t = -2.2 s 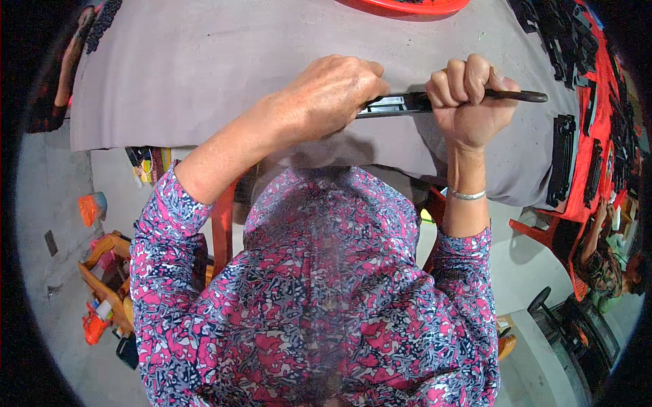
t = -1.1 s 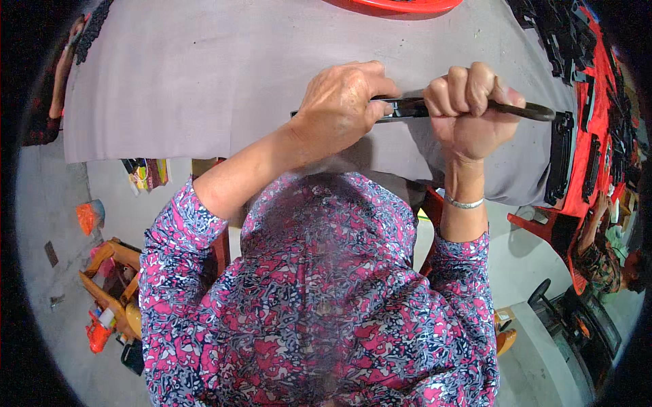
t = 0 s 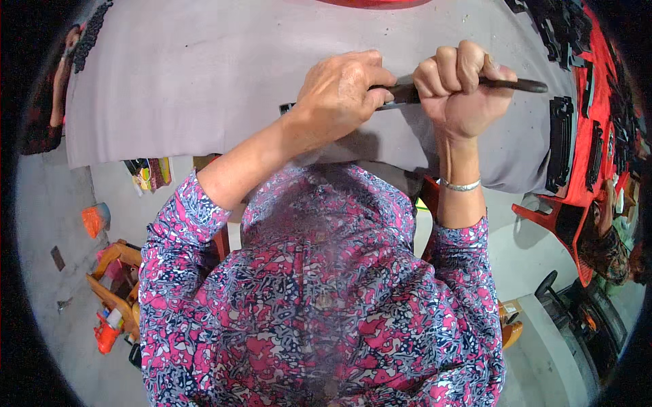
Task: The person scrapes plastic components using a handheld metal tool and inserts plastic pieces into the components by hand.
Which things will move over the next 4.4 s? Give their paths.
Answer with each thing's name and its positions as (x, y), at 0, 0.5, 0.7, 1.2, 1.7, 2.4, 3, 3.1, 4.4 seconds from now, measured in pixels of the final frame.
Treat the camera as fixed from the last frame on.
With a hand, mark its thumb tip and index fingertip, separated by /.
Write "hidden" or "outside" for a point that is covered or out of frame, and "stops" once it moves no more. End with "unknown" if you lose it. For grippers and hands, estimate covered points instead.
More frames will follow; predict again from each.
metal rod tool with loop handle: (485, 82) (471, 80) (484, 84) (483, 89) (476, 87) (447, 87) (413, 134) (414, 135) (477, 87)
long black plastic component: (369, 98) (362, 100) (370, 100) (353, 102) (354, 102) (352, 102) (350, 103) (351, 102) (357, 103)
left hand: (384, 94)/(388, 81) (366, 99)/(374, 78) (352, 116)/(361, 98) (362, 129)/(384, 110) (367, 131)/(387, 110) (375, 130)/(388, 113) (369, 134)/(386, 114) (370, 133)/(387, 112) (372, 128)/(390, 110)
right hand: (510, 61)/(472, 86) (492, 58)/(456, 84) (511, 65)/(471, 87) (513, 67)/(471, 91) (499, 62)/(462, 92) (442, 55)/(437, 94) (407, 81)/(417, 112) (406, 85)/(416, 113) (498, 59)/(464, 92)

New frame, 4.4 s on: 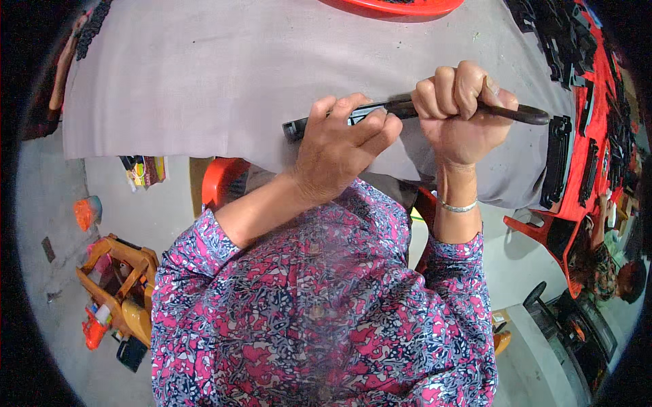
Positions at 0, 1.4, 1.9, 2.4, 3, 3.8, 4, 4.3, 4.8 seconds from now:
metal rod tool with loop handle: (484, 108) (508, 89) (446, 86) (444, 108) (434, 133) (386, 150) (476, 161) (482, 129) (458, 106)
long black plastic component: (362, 114) (370, 108) (358, 111) (365, 105) (377, 103) (388, 109) (386, 111) (381, 113) (369, 114)
left hand: (375, 140)/(395, 124) (365, 130)/(380, 118) (329, 128)/(335, 99) (335, 107)/(341, 80) (347, 88)/(368, 55) (378, 117)/(390, 72) (378, 143)/(386, 91) (353, 132)/(376, 97) (369, 146)/(387, 128)
right hand: (507, 82)/(470, 111) (516, 60)/(492, 88) (445, 86)/(433, 78) (448, 107)/(439, 103) (436, 131)/(430, 139) (391, 150)/(380, 173) (492, 139)/(459, 156) (584, 132)/(539, 147) (535, 91)/(497, 114)

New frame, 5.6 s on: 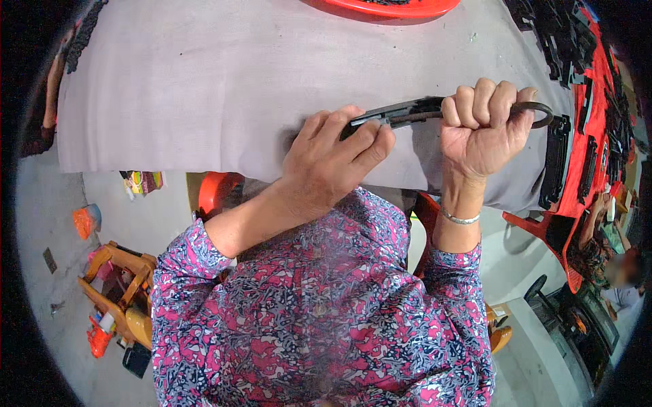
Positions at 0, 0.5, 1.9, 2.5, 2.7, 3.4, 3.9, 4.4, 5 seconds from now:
metal rod tool with loop handle: (453, 113) (447, 112) (466, 110) (430, 112) (404, 141) (444, 156) (434, 104) (438, 103) (433, 100)
left hand: (367, 151)/(385, 132) (367, 151)/(384, 132) (364, 147)/(380, 132) (319, 116)/(334, 92) (327, 87)/(352, 64) (344, 86)/(351, 58) (357, 144)/(359, 79) (349, 144)/(380, 119) (355, 149)/(381, 122)
right hand: (536, 98)/(498, 122) (524, 90)/(489, 123) (545, 86)/(518, 113) (436, 108)/(431, 111) (407, 139)/(401, 133) (560, 164)/(503, 171) (554, 108)/(489, 113) (542, 94)/(482, 103) (539, 95)/(476, 103)

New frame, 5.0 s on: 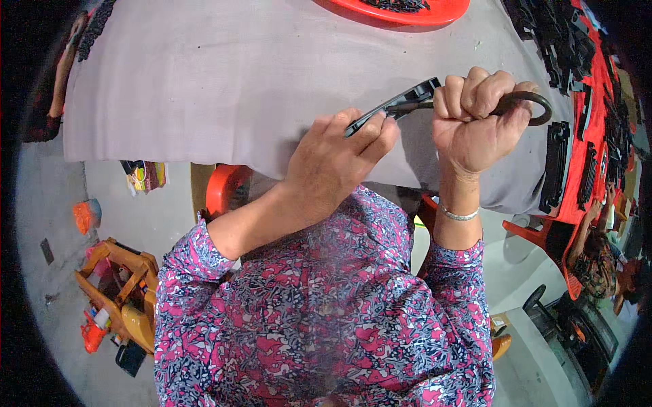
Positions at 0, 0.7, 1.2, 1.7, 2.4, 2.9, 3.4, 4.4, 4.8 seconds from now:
metal rod tool with loop handle: (443, 104) (451, 101) (404, 142) (442, 109) (437, 100) (467, 97) (463, 101) (470, 97) (468, 91)
long black plastic component: (371, 116) (366, 119) (359, 123) (359, 125) (362, 121) stops
right hand: (541, 100)/(484, 108) (530, 94)/(479, 99) (389, 123)/(399, 121) (474, 73)/(429, 110) (468, 74)/(426, 106) (513, 74)/(455, 103) (507, 74)/(451, 107) (513, 75)/(462, 103) (502, 65)/(461, 97)

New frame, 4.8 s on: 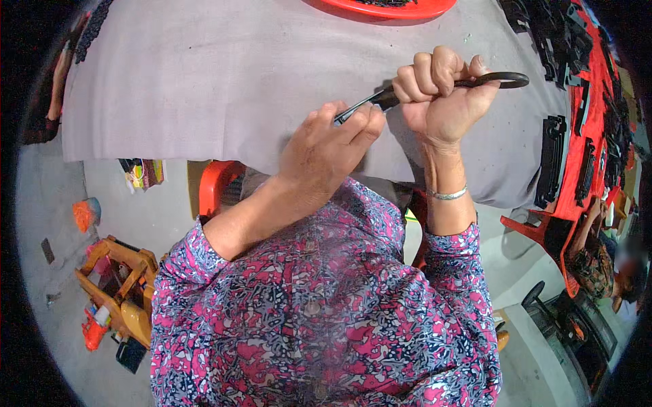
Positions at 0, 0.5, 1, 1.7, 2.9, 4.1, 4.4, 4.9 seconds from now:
metal rod tool with loop handle: (458, 83) (458, 83) (479, 85) (455, 102) stops
long black plastic component: (348, 113) (349, 110) (369, 97) (361, 113) (201, 77) (163, 76) stops
left hand: (355, 139)/(379, 113) (354, 139)/(378, 112) (359, 127)/(380, 107) (338, 137)/(339, 111) (196, 98)/(176, 92) (233, 85)/(224, 87) (241, 82)/(231, 87) (254, 88)/(234, 64)
right hand: (491, 56)/(449, 89) (486, 55)/(449, 88) (500, 52)/(465, 79) (458, 58)/(462, 77) (157, 268)/(107, 208) (507, 29)/(518, 32) (500, 3)/(521, 8) (476, 56)/(470, 56)

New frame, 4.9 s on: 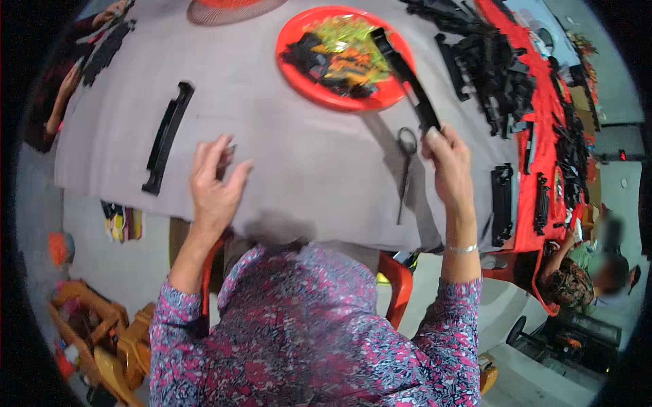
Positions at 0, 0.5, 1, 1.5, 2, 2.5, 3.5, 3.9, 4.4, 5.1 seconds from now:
long black plastic component: (410, 83) (311, 161) (312, 162) (325, 188) (324, 186) (325, 187) (312, 189) (321, 189) stops
small translucent green plastic piece: hidden hidden hidden hidden hidden (389, 77) (329, 183) (333, 182) (328, 182) hidden
left hand: (246, 163)/(232, 139) (280, 168)/(245, 105) (321, 199)/(301, 142) (318, 200)/(335, 187) (309, 195)/(324, 181) (307, 192)/(318, 172) (308, 199)/(318, 175) (326, 186)/(335, 173) (320, 186)/(332, 173) (319, 183)/(328, 169)
right hand: (427, 133)/(423, 133) (354, 194)/(349, 185) (299, 237)/(313, 200) (387, 114)/(384, 108) (388, 67)/(387, 62) (393, 77)/(395, 71) (344, 189)/(344, 183) (342, 186)/(345, 181) (340, 186)/(342, 182) (335, 202)/(330, 190)

